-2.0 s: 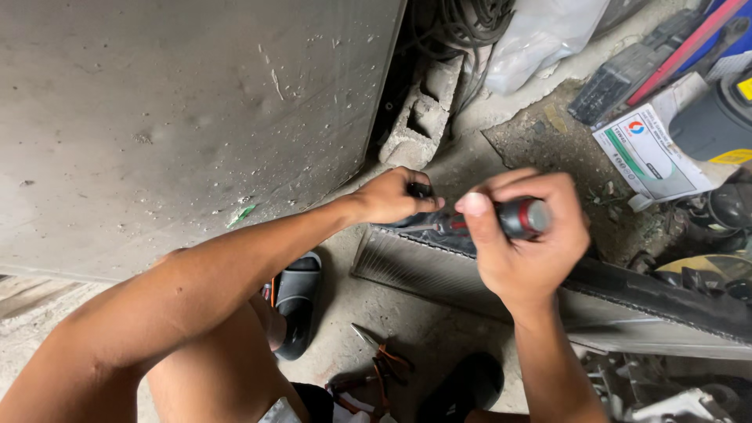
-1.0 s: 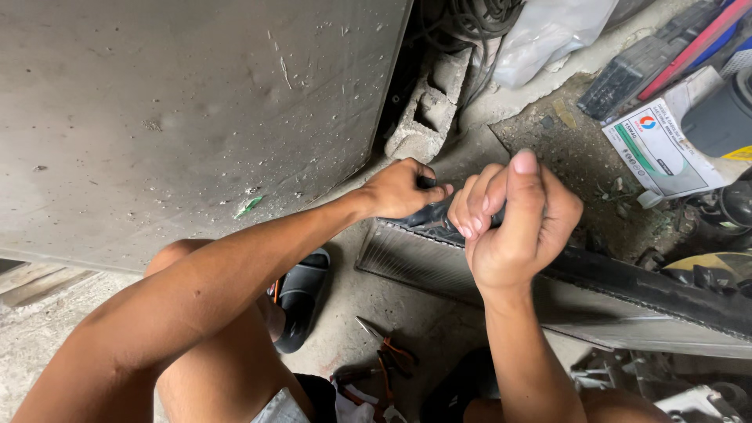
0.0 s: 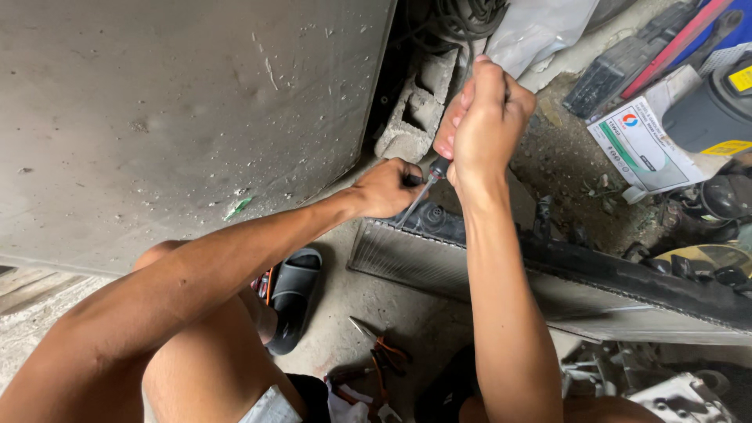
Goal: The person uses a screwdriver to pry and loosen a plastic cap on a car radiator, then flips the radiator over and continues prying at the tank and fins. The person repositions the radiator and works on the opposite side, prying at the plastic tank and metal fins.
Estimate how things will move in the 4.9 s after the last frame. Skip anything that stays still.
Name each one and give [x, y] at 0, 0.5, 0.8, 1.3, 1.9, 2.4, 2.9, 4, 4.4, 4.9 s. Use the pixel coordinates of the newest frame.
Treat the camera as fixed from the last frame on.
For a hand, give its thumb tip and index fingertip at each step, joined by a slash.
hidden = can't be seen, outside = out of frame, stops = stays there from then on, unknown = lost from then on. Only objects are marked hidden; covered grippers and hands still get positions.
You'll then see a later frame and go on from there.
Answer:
red and black screwdriver: [438, 169] [439, 164] [443, 169] [438, 204] [446, 183] [441, 160] [433, 178] [456, 206] [460, 238] [466, 229]
car radiator with black plastic tanks: [555, 284] [561, 290] [564, 297] [573, 325] [585, 321] [579, 313] [577, 307] [603, 324] [608, 340] [598, 323]
left hand: [427, 191]/[420, 191] [425, 195]/[422, 195] [425, 198]/[424, 197] [396, 203]/[404, 206] [392, 205]/[404, 210] [392, 193]/[407, 196] [386, 205]/[397, 210] [399, 219]/[407, 219] [389, 220]/[400, 224] [396, 218]/[408, 221]
right hand: [487, 59]/[476, 109] [484, 59]/[476, 98] [488, 59]/[478, 102] [490, 80]/[466, 133] [500, 78]/[487, 117] [484, 58]/[477, 87] [473, 67]/[465, 106] [512, 85]/[500, 133] [511, 124]/[478, 175] [538, 123]/[492, 157]

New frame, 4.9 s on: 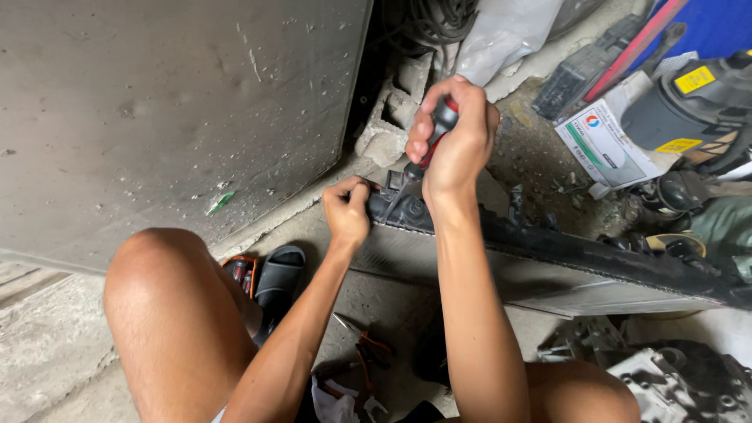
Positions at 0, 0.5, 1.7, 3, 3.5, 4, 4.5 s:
red and black screwdriver: [415, 170] [399, 165] [379, 176] [390, 137] [375, 177] [342, 179] [379, 151]
car radiator with black plastic tanks: [538, 268] [520, 266] [500, 262] [506, 260] [511, 259] [496, 251] [502, 250]
left hand: [365, 187]/[377, 191] [396, 177]/[406, 189] [390, 171]/[394, 183] [388, 164]/[392, 177] [392, 163]/[392, 172] [390, 155]/[388, 164] [391, 154]/[388, 167]
right hand: [465, 78]/[432, 109] [447, 64]/[424, 105] [432, 84]/[413, 123] [428, 34]/[416, 73] [437, 110]/[412, 151] [371, 155]/[358, 186] [445, 60]/[418, 91]

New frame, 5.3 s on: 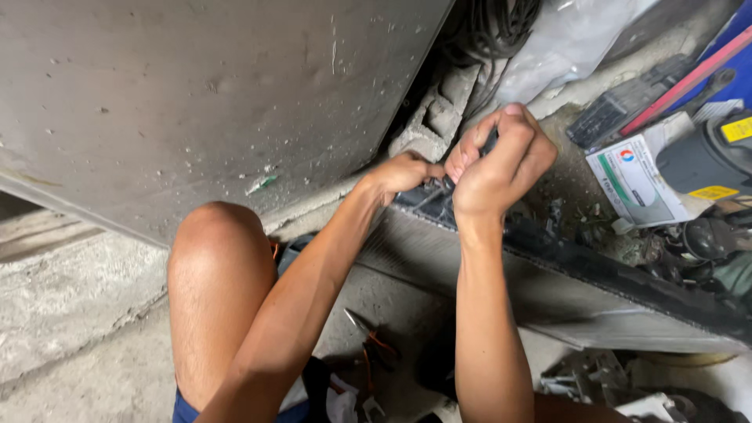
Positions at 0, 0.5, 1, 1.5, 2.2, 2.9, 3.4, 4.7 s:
red and black screwdriver: [452, 183] [451, 163] [451, 176] [451, 197] [435, 197] [457, 191] [445, 197] [441, 211]
right hand: [518, 110]/[483, 145] [521, 70]/[494, 106] [512, 78]/[486, 114] [531, 134]/[494, 167] [503, 133]/[471, 165] [550, 122]/[514, 153] [527, 132]/[492, 163] [524, 172]/[492, 200]

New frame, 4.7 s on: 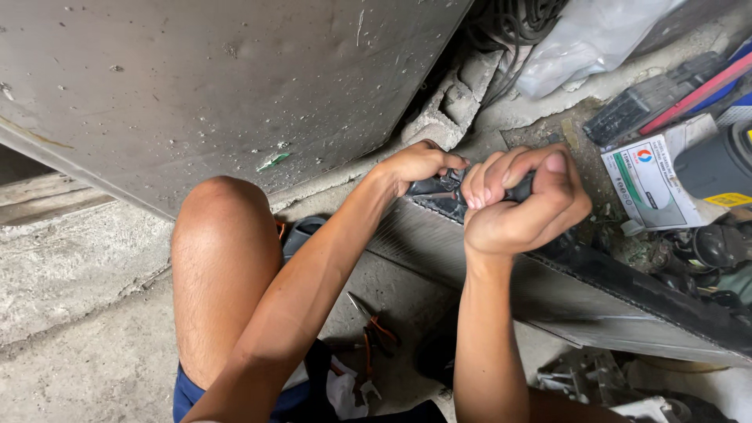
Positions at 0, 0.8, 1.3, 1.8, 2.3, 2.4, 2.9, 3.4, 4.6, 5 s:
red and black screwdriver: [463, 194] [458, 136] [464, 166] [452, 156] [437, 157] [443, 147] [454, 140] [454, 133] [449, 184] [446, 208]
car radiator with black plastic tanks: [559, 288] [557, 279] [562, 283] [550, 279] [543, 273] [546, 274] [559, 291] [557, 285] [553, 287] [554, 290]
left hand: [468, 162]/[454, 170] [460, 158]/[461, 173] [460, 164]/[453, 178] [458, 161]/[453, 171] [456, 154]/[452, 167] [456, 155]/[453, 168] [462, 168]/[458, 179] [460, 165]/[456, 178] [457, 175]/[456, 183] [469, 165]/[454, 179]
right hand: [559, 156]/[519, 185] [549, 46]/[512, 84] [577, 94]/[533, 123] [545, 87]/[507, 119] [516, 85]/[481, 121] [527, 65]/[488, 105] [538, 36]/[499, 71] [534, 35]/[506, 71] [519, 124]/[485, 160] [507, 192]/[473, 211]

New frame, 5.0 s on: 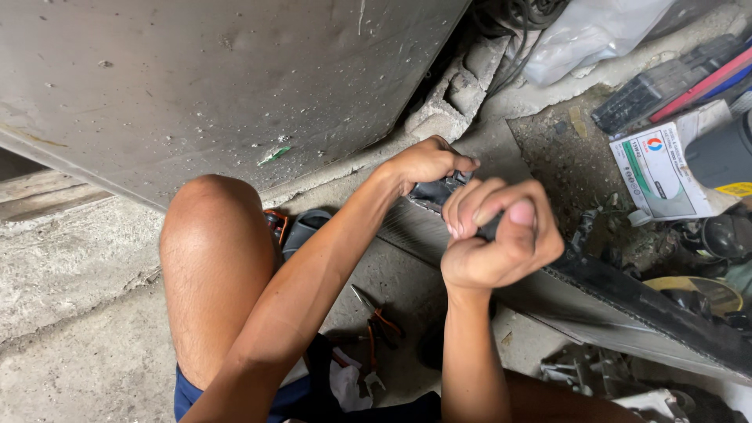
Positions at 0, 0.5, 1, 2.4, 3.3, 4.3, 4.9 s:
red and black screwdriver: [454, 214] [459, 241] [484, 242] hidden [345, 327] stops
car radiator with black plastic tanks: [566, 296] [575, 289] [574, 277] [634, 276] [583, 333] [656, 364] outside
left hand: [477, 163]/[461, 178] [478, 161]/[471, 179] [478, 158]/[472, 175] [513, 161]/[505, 175] [498, 198]/[485, 212] outside outside
right hand: [524, 203]/[485, 221] [538, 291]/[496, 278] [607, 295]/[542, 280] [377, 296]/[383, 302] outside/[726, 366] outside outside

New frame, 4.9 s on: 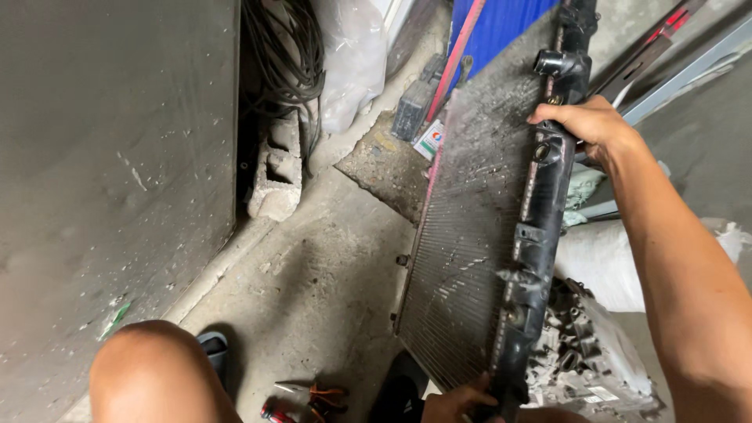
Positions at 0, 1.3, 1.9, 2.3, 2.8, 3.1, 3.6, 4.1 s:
car radiator with black plastic tanks: [493, 223] [433, 201] [429, 257] [406, 256] [375, 252] [356, 252] [380, 261] [377, 255]
left hand: [495, 411]/[488, 400] [478, 275]/[442, 269] [480, 301]/[453, 299] [454, 282]/[440, 283] [421, 277]/[418, 276] [401, 277]/[399, 277] [408, 357]/[394, 337] [264, 192]/[245, 181]
right hand: [537, 119]/[550, 122] [512, 243]/[516, 169] [507, 300]/[482, 229] [461, 280]/[432, 224] [414, 265]/[385, 220] [384, 265]/[352, 222] [383, 276]/[354, 229] [366, 241]/[350, 204]

